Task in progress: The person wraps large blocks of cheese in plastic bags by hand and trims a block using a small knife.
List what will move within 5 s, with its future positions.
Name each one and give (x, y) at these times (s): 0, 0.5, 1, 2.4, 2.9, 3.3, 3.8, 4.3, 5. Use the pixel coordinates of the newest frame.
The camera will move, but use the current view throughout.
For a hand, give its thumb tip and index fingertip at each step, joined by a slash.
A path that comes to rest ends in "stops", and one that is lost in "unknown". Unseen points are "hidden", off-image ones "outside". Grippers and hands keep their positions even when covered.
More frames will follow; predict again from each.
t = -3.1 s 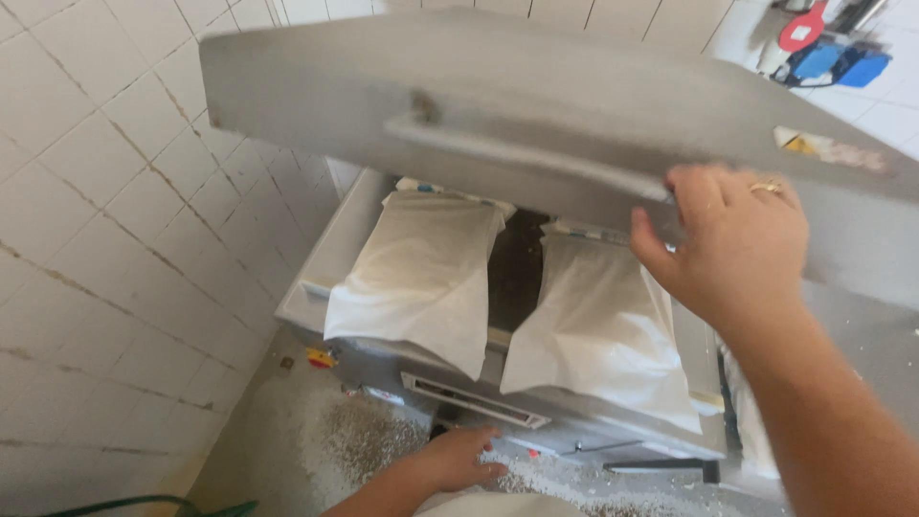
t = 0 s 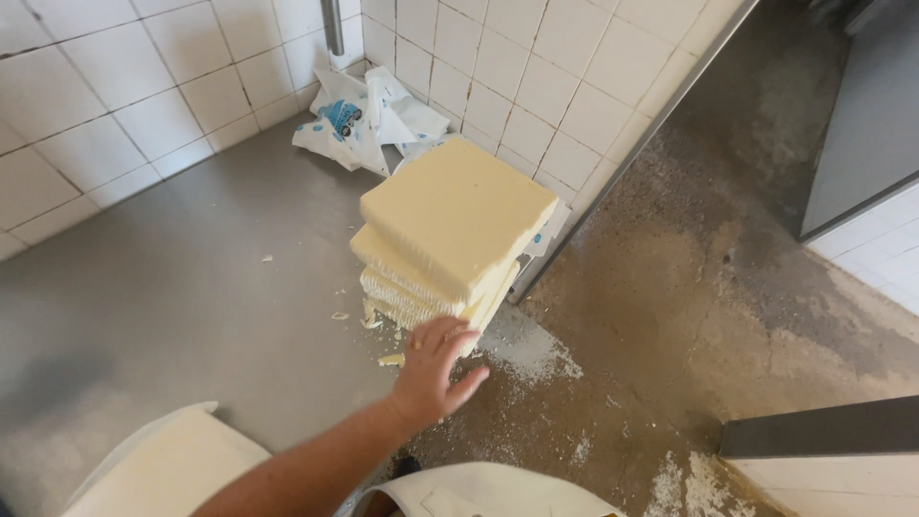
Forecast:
white plastic bag with blue print: hidden (528, 124) (553, 97) (695, 55) (839, 98) (823, 108) (764, 169) (608, 313) (455, 216)
left hand: (485, 369)/(479, 335) (511, 237)/(501, 241) (522, 246)/(515, 246) (604, 212)/(576, 192) (631, 199)/(614, 206) (595, 251)/(588, 247) (553, 328)/(552, 323) (609, 415)/(590, 404) (479, 310)/(412, 291)

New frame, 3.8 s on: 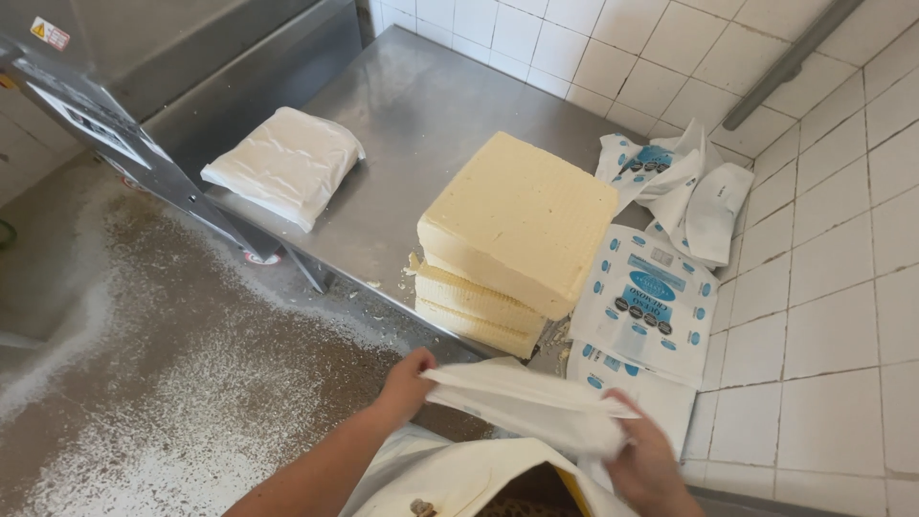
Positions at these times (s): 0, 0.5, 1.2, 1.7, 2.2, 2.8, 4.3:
square yellow cheese block: (517, 218) (517, 218) (517, 218) (508, 224) (508, 212) (552, 166) (552, 181)
white plastic bag with blue print: (524, 405) (348, 296) (337, 56) (361, 40) outside outside (548, 52)
left hand: (431, 379)/(434, 374) (278, 366)/(300, 359) (411, 264)/(421, 206) (428, 250)/(433, 230) (466, 175)/(493, 132) (497, 85)/(505, 86) (475, 129)/(468, 115)
right hand: (612, 422)/(602, 397) (586, 286)/(581, 269) (603, 256)/(606, 253) (518, 264)/(552, 290) (566, 276)/(610, 238) (669, 93)/(710, 55) (634, 244)/(644, 227)

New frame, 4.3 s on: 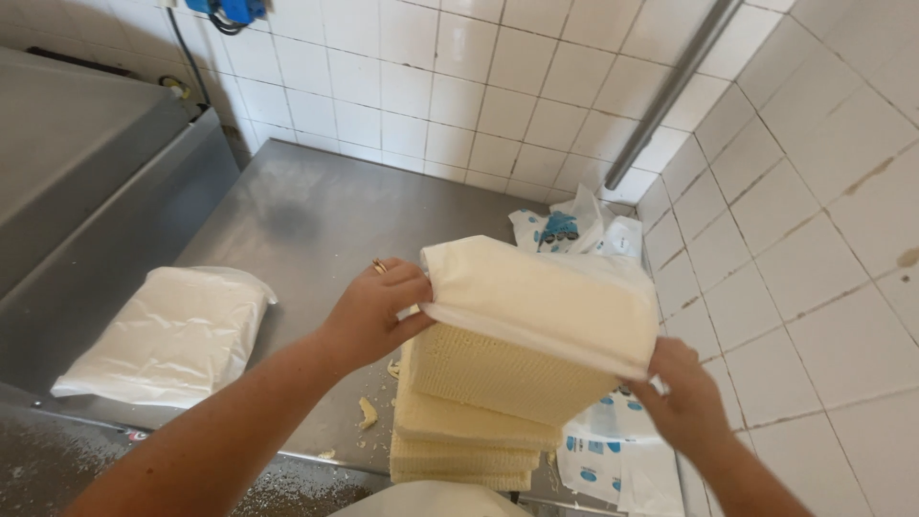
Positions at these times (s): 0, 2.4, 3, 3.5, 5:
square yellow cheese block: (524, 337) (154, 298) hidden hidden hidden
white plastic bag with blue print: (543, 299) (171, 314) stops
white plastic bag with blue print: (608, 348) (608, 348) (606, 372) (621, 369) (648, 492)
left hand: (439, 318)/(426, 306) (174, 322)/(166, 284) (352, 400)/(333, 371) (356, 431)/(334, 411) outside/(635, 496)
right hand: (622, 381)/(625, 361) outside (586, 455)/(593, 445) (698, 434)/(692, 433) (699, 507)/(707, 487)

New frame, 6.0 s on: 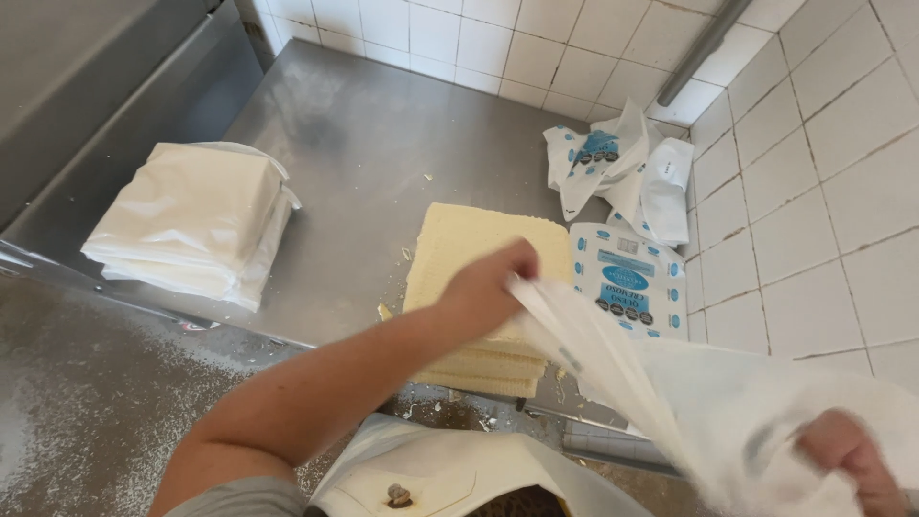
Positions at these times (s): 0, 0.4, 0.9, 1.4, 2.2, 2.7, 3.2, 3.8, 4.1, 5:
square yellow cheese block: (481, 266) (481, 266) (481, 266) (481, 266) (481, 266) (481, 266) (481, 266) (481, 266) (481, 266) (491, 287)
white plastic bag with blue print: (689, 402) (373, 256) (239, 308) (258, 315) (264, 337) (269, 336) (296, 335) (312, 348) (306, 348) (350, 340)
left hand: (513, 295)/(527, 281) (266, 315)/(320, 305) (278, 340)/(298, 327) (301, 334)/(312, 345) (321, 347)/(314, 369) (334, 343)/(330, 359) (354, 344)/(360, 351) (372, 351)/(378, 359) (379, 348)/(368, 369) (474, 400)/(453, 358)
right hand: (834, 486)/(818, 462) (551, 247)/(550, 241) (501, 233)/(512, 237) (503, 227)/(513, 237) (499, 233)/(508, 239) (489, 289)/(500, 291) (492, 292)/(505, 294) (487, 302)/(501, 300) (597, 311)/(600, 308) (558, 253)/(569, 242)

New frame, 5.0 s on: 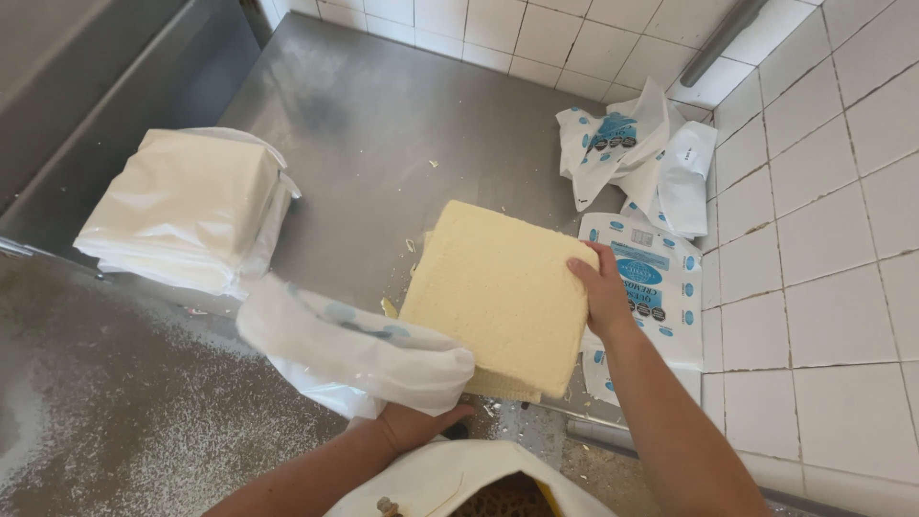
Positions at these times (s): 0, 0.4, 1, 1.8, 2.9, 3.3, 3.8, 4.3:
square yellow cheese block: (498, 294) (503, 332) (500, 337) (500, 339) (528, 311) (511, 259) (502, 288) (483, 280)
white plastic bag with blue print: (352, 352) (345, 358) (342, 366) (338, 364) (370, 250) (356, 253) (359, 190) (398, 201)
left hand: (480, 413)/(458, 366) (474, 409)/(456, 360) (482, 412)/(466, 358) (484, 420)/(473, 356) (467, 341)/(459, 269) (454, 268)/(447, 213) (464, 291)/(478, 210) (455, 249)/(445, 214)
right hand: (570, 262)/(581, 248) (597, 349)/(609, 320) (557, 301)/(564, 302) (557, 290)/(569, 296) (656, 312)/(615, 310) (594, 377)/(600, 362) (488, 193)/(416, 133) (481, 292)/(471, 224)

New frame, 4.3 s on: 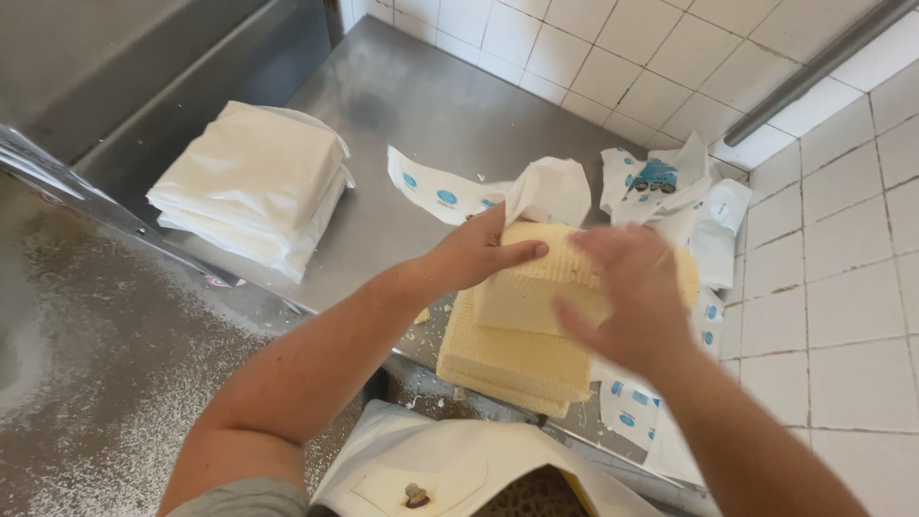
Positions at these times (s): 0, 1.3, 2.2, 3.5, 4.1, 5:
square yellow cheese block: (567, 280) (583, 268) stops
white plastic bag with blue print: (503, 194) (458, 197) (448, 205) (495, 194) (473, 195) (472, 201)
small knife: hidden hidden hidden (563, 419) (578, 325) (552, 318)
left hand: (556, 245)/(536, 214) (548, 229)/(523, 189) (537, 228)/(513, 189) (541, 211)/(524, 199) (540, 209)/(519, 178) (542, 211)/(512, 177)
right hand: (563, 292)/(573, 226) (536, 282)/(545, 241) (528, 281)/(538, 241) (570, 378)/(571, 388) (601, 359)/(587, 330) (580, 354)/(559, 319)

